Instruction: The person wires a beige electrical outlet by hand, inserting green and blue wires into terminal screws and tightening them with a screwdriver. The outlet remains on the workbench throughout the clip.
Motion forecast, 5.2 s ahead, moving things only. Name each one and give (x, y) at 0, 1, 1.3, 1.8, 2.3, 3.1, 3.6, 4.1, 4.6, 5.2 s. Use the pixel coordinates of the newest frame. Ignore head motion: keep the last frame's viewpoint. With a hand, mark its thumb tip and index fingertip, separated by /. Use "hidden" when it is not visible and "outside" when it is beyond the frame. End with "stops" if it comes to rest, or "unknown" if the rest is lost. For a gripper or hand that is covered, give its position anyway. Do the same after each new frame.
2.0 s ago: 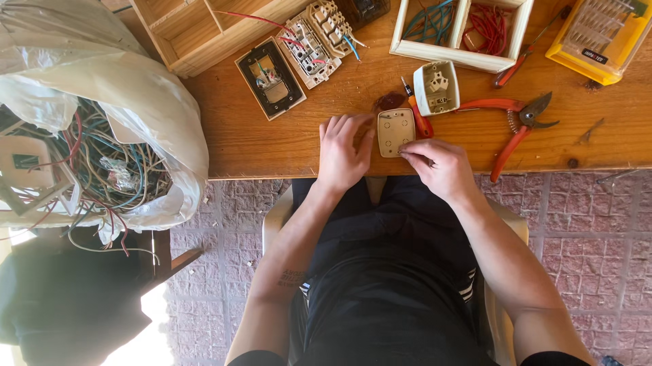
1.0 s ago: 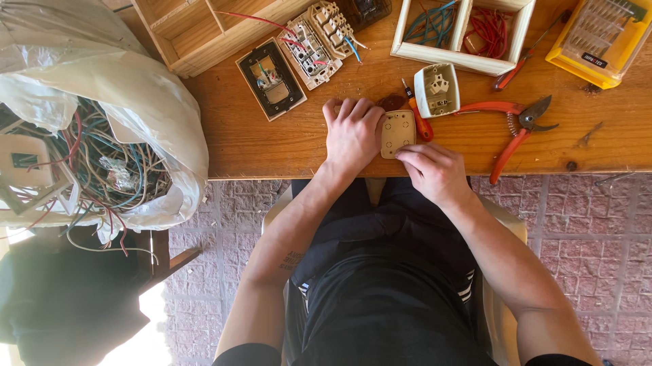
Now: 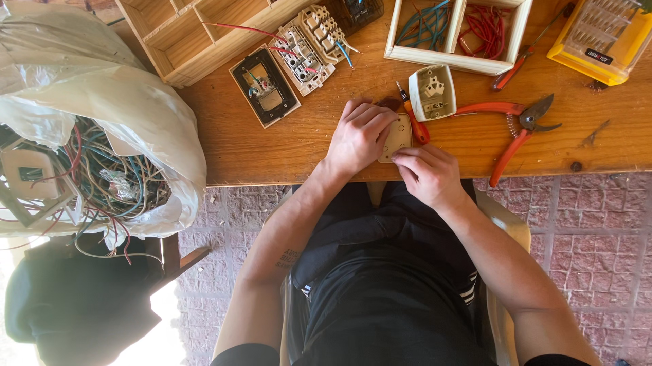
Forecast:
beige outlet back plate: (395, 137) (395, 138) (395, 139) (396, 137) (394, 138) (327, 138) (290, 147) (349, 109) (363, 82) (363, 82)
beige electrical outlet: (433, 93) (433, 93) (433, 93) (433, 93) (433, 93) (433, 93) (433, 93) (433, 93) (432, 99) (393, 142)
left hand: (390, 120)/(396, 118) (395, 121)/(398, 116) (395, 121)/(397, 116) (395, 121)/(396, 114) (371, 138)/(379, 119) (333, 162)/(327, 160) (301, 170)/(292, 170) (346, 132)/(343, 131) (351, 114)/(349, 106) (385, 176)/(376, 118)
right hand: (396, 157)/(391, 161) (398, 158)/(391, 159) (395, 160)/(390, 161) (399, 161)/(395, 155) (396, 159)/(399, 155) (383, 168)/(389, 154) (365, 161)/(369, 151) (416, 139)/(420, 131) (434, 127)/(433, 126) (397, 166)/(389, 168)

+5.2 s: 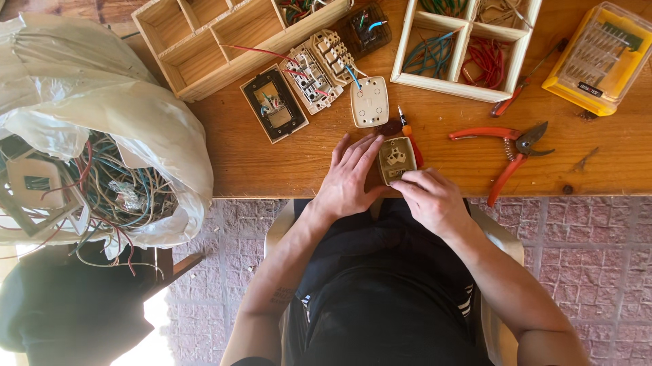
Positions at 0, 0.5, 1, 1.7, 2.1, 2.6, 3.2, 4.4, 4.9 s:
red and orange screwdriver: (411, 139) (413, 139) (455, 149) (427, 177) (417, 182) (407, 178) (410, 172) (417, 171) (416, 173)
left hand: (389, 192)/(382, 138) (383, 188)/(383, 137) (396, 187)/(388, 135) (388, 187)/(391, 136) (391, 185)/(391, 133) (396, 186)/(389, 131) (395, 186)/(389, 131) (392, 185)/(394, 144) (395, 184)/(396, 144)
right hand: (401, 184)/(393, 185) (417, 164)/(427, 151) (460, 157)/(467, 138) (431, 184)/(438, 169) (423, 192)/(420, 174) (412, 194)/(403, 183) (417, 187)/(415, 164) (424, 177)/(427, 168) (419, 182)/(425, 171)

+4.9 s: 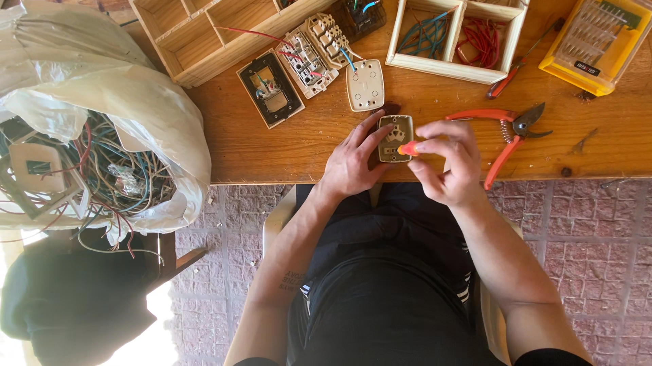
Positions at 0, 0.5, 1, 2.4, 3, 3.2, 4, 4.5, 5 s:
red and orange screwdriver: (409, 148) (407, 144) (454, 149) hidden (429, 110) (424, 122) (400, 135) stops
right hand: (412, 158)/(417, 147) (418, 144)/(408, 139) (464, 128)/(447, 126) (378, 101)/(374, 97) (428, 98)/(422, 93) (426, 114)/(430, 118) (387, 137)/(383, 124) (394, 149)/(392, 135) (404, 143)/(401, 132)

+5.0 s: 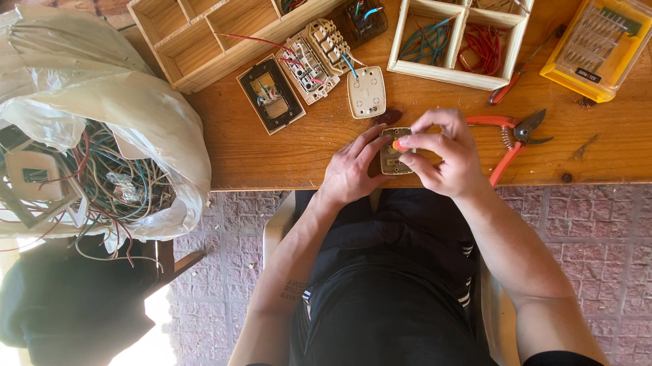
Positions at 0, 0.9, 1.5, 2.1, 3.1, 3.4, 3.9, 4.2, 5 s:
red and orange screwdriver: (401, 144) (413, 133) (412, 135) (378, 178) (416, 131) stops
left hand: (391, 177)/(390, 137) (392, 178)/(391, 137) (394, 178)/(391, 137) (390, 162)/(389, 134) (390, 175)/(385, 124) (391, 176)/(385, 125) (388, 178)/(387, 125) stops
right hand: (407, 153)/(404, 141) (412, 132)/(423, 125) (412, 136)/(418, 130) (377, 151)/(377, 146) (406, 139)/(415, 123) (408, 137)/(416, 123) (407, 135)/(420, 105) (408, 139)/(415, 118) (428, 128)/(413, 122)

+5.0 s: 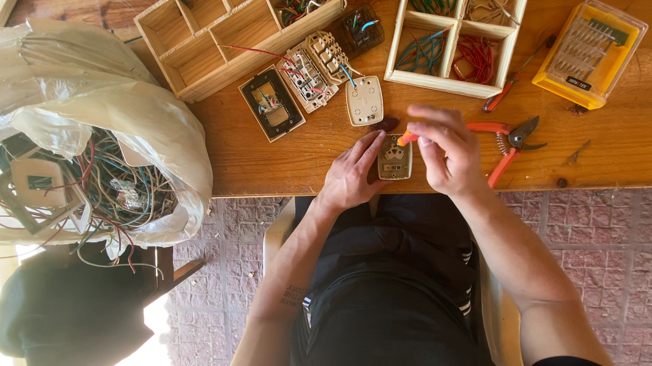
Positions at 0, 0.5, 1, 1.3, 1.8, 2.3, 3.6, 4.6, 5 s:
red and orange screwdriver: (409, 137) (407, 138) (408, 136) (415, 144) (411, 151) (410, 146) (405, 144) (406, 142) (410, 138)
right hand: (423, 134)/(409, 128) (419, 136)/(407, 132) (419, 135)/(416, 128) (422, 145)/(421, 138) (414, 158)/(417, 145) (420, 145)/(410, 141) (411, 145)/(405, 134) (412, 141)/(413, 133) (429, 133)/(418, 129)

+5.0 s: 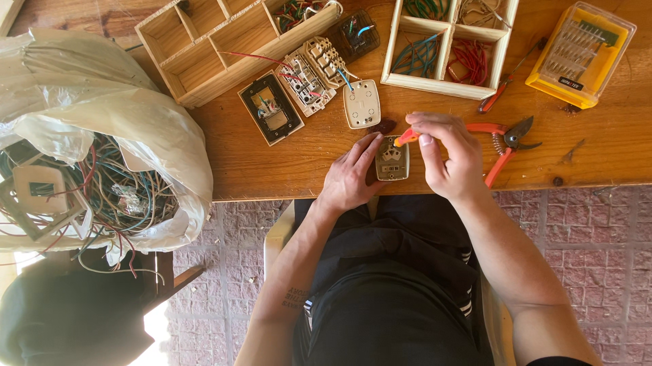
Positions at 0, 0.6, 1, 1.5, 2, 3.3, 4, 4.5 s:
red and orange screwdriver: (406, 137) (425, 137) (421, 132) (417, 129) stops
short green wire: hidden hidden hidden hidden hidden outside (421, 139) (424, 159)
left hand: (384, 184)/(383, 135) (383, 184)/(382, 136) (385, 182)/(382, 133) (387, 182)/(382, 134) (390, 180)/(383, 134) (392, 185)/(386, 138) (423, 163)/(431, 162) (410, 185)/(414, 186)
right hand: (425, 133)/(413, 129) (432, 141)/(449, 140) (424, 149)/(441, 141) (439, 4)/outside outside outside (424, 122)/(429, 116) (423, 157)/(413, 159)

